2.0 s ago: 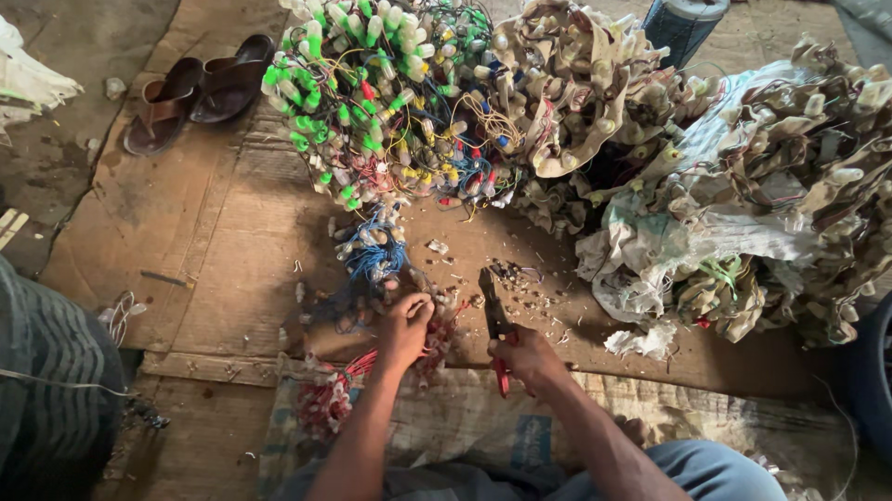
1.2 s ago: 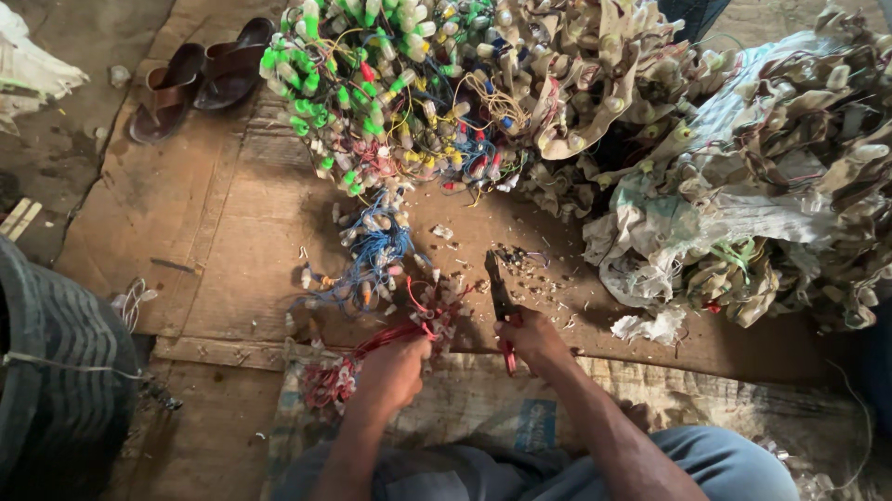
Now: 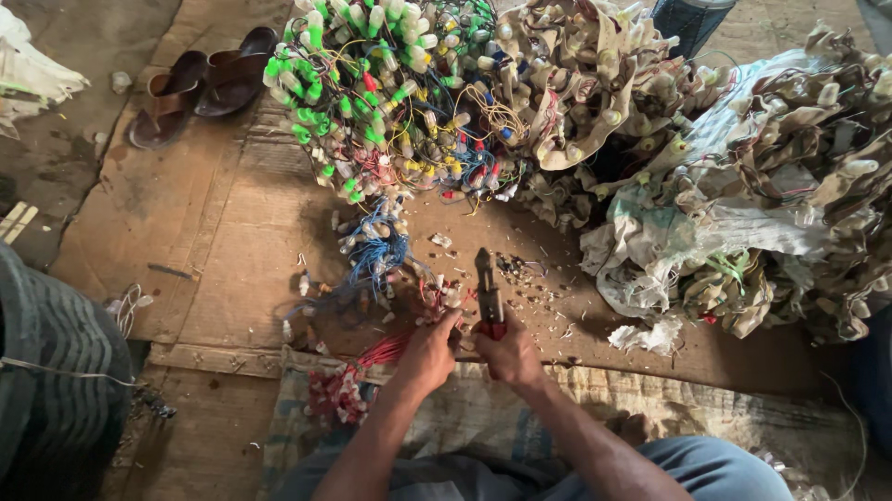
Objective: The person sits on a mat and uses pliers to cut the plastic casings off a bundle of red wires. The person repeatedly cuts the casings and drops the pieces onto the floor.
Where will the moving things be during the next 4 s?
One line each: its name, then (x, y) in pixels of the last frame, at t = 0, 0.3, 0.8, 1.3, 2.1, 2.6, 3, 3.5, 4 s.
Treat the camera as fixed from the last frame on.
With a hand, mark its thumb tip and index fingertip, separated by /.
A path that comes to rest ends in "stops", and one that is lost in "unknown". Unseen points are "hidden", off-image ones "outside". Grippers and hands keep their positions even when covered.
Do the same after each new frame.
red-handled pliers: (491, 306) (492, 305) (492, 303) (499, 299) (490, 328) (469, 339) stops
left hand: (451, 346)/(459, 308) (454, 358)/(462, 315) (454, 344)/(457, 340) (463, 339)/(458, 338) (424, 303)/(431, 304) (419, 300)/(426, 305) (426, 301)/(428, 311) (428, 308)/(426, 320) (439, 313)/(439, 318)
right hand: (472, 336)/(483, 327) (479, 335)/(483, 324) (478, 334)/(487, 312) (484, 329)/(495, 315) (485, 371)/(482, 337) (494, 374)/(484, 361) (491, 372)/(481, 360) (490, 365)/(503, 350) (464, 361)/(481, 386)

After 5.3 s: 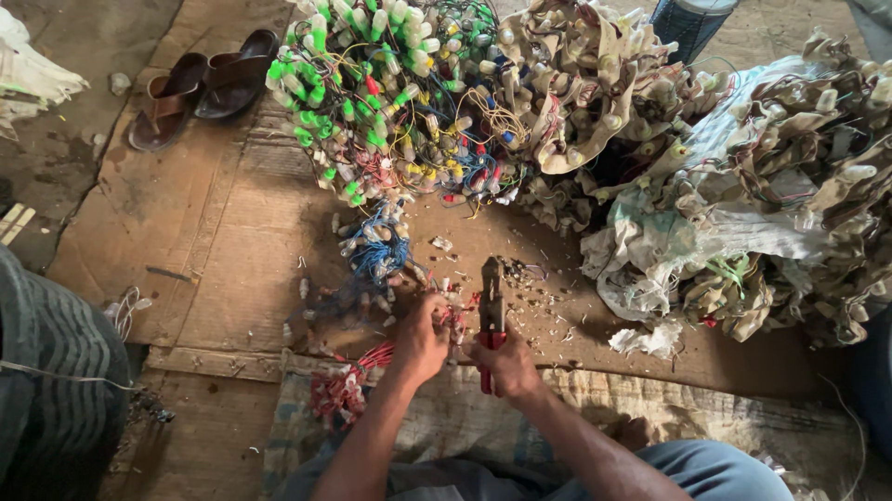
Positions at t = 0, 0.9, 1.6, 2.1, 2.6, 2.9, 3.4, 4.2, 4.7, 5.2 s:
red-handled pliers: (492, 320) (502, 314) (511, 306) (490, 317) (476, 346) (476, 349) (474, 349) (470, 336) (494, 324) (503, 310)
left hand: (445, 327)/(445, 306) (451, 351)/(459, 331) (467, 344)/(466, 335) (442, 312)/(441, 305) (433, 308)/(431, 298) (431, 308)/(434, 296) (430, 309)/(433, 296) (436, 307)/(438, 299) (435, 305)/(428, 295) (407, 343)/(409, 336)
right hand: (465, 345)/(480, 334) (485, 334)/(489, 334) (492, 327)/(497, 325) (489, 336)/(496, 346) (505, 365)/(491, 363) (495, 386)/(490, 367) (503, 366)/(480, 355) (469, 360)/(485, 368) (485, 331)/(501, 358) (499, 334)/(509, 339)

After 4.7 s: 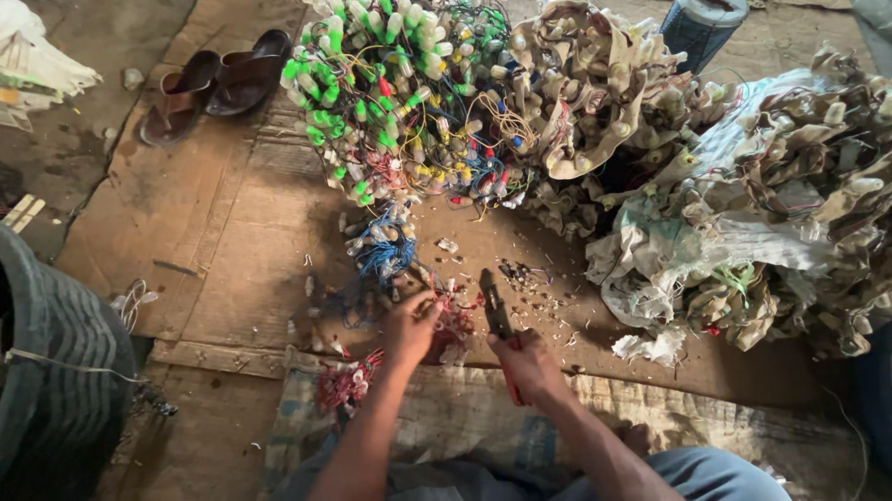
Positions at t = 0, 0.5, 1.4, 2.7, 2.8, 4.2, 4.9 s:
red-handled pliers: (499, 326) (508, 312) (491, 320) (516, 301) (514, 302) (512, 306) (504, 350)
left hand: (440, 306)/(433, 296) (411, 342)/(413, 336) (458, 341)/(469, 310) (451, 325)/(456, 310) (455, 327)/(461, 313) (468, 342)/(473, 326) (460, 317)/(456, 308)
right hand: (490, 332)/(505, 360) (504, 336)/(512, 341) (483, 338)/(475, 325) (493, 325)/(505, 313) (493, 329)/(505, 318) (491, 326)/(502, 317) (497, 369)/(501, 365)

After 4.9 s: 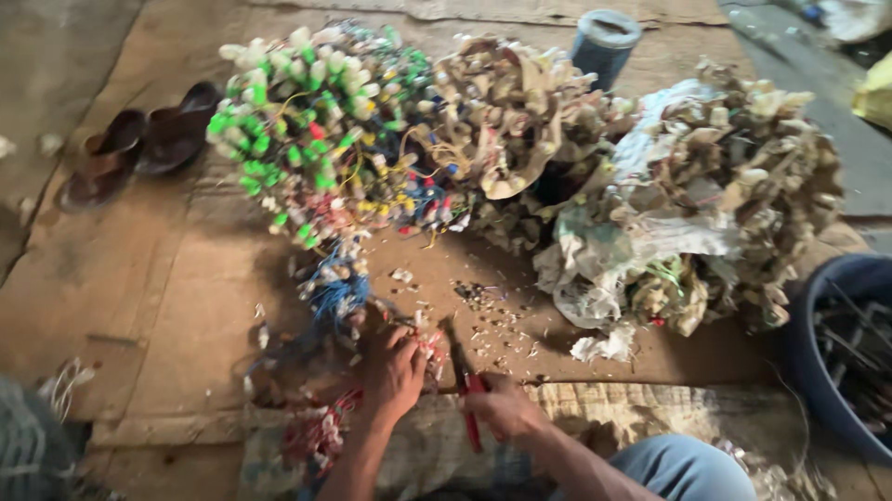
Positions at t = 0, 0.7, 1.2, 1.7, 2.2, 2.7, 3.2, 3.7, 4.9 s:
red-handled pliers: (467, 379) (473, 398) (476, 391) (464, 390) (464, 383) (461, 383) (443, 374) (443, 368) (472, 352)
bundle of red wires with plastic casings: (365, 394) (383, 395) (388, 391) (387, 406) (390, 397) (382, 402) (378, 407) (376, 396) (370, 393)
left hand: (421, 352)/(416, 343) (426, 358)/(422, 347) (428, 359)/(425, 348) (429, 355)/(423, 355) (418, 357)/(415, 348) (410, 357)/(408, 351) (412, 346)/(413, 344) (412, 343)/(405, 338) (398, 338)/(396, 334)
right hand: (461, 398)/(466, 394) (478, 417)/(476, 407) (474, 403)/(485, 398) (476, 402)/(480, 412) (471, 390)/(476, 386) (463, 396)/(472, 395) (446, 403)/(451, 408) (453, 392)/(461, 381) (469, 369)/(482, 384)

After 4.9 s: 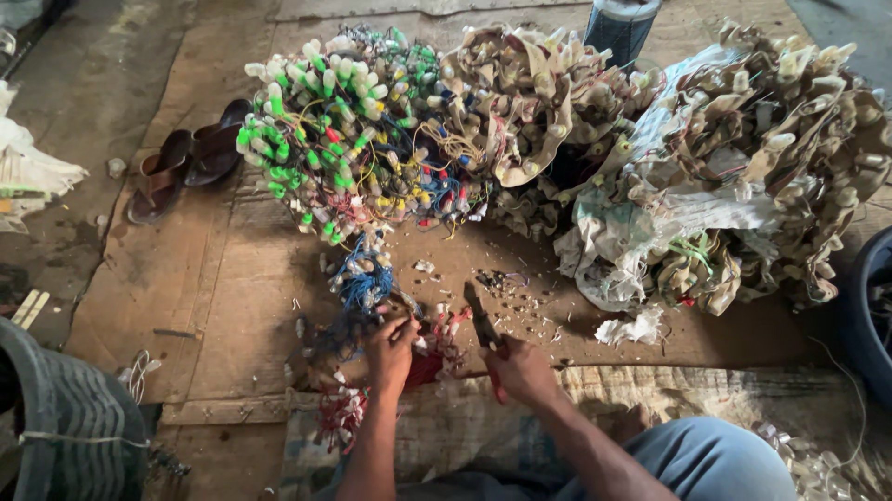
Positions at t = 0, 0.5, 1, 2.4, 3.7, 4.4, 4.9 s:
red-handled pliers: (485, 334) (493, 323) (488, 326) (479, 355) (486, 323) (470, 339) (467, 359)
left hand: (415, 322)/(414, 319) (446, 394)/(447, 367) (435, 351)/(430, 343) (430, 336)/(434, 314) (441, 357)/(448, 340) (424, 323)/(423, 315) (424, 329)/(424, 315)
right hand: (482, 351)/(497, 365) (487, 339)/(505, 351) (482, 340)/(501, 354) (485, 378)/(478, 368) (469, 343)/(478, 338) (473, 358)/(486, 356) (485, 371)/(476, 344)

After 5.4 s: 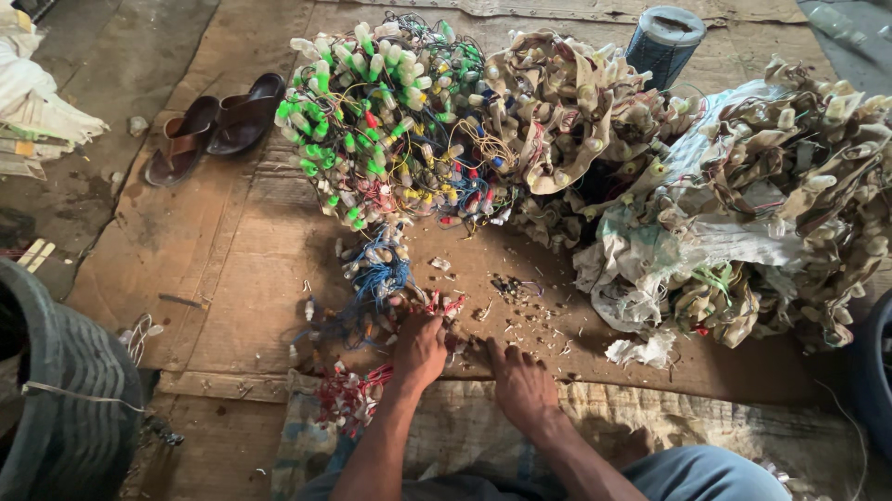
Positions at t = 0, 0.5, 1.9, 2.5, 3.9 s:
red-handled pliers: (485, 356) (477, 359) (510, 392) stops
left hand: (441, 330)/(441, 318) (442, 332)/(444, 319) (457, 348)/(454, 331) (452, 356)/(457, 348) (449, 334)/(447, 332)
right hand: (506, 366)/(492, 335) (468, 366)/(479, 389) (491, 361)/(503, 345) (480, 351)/(477, 341) (505, 397)/(517, 389)

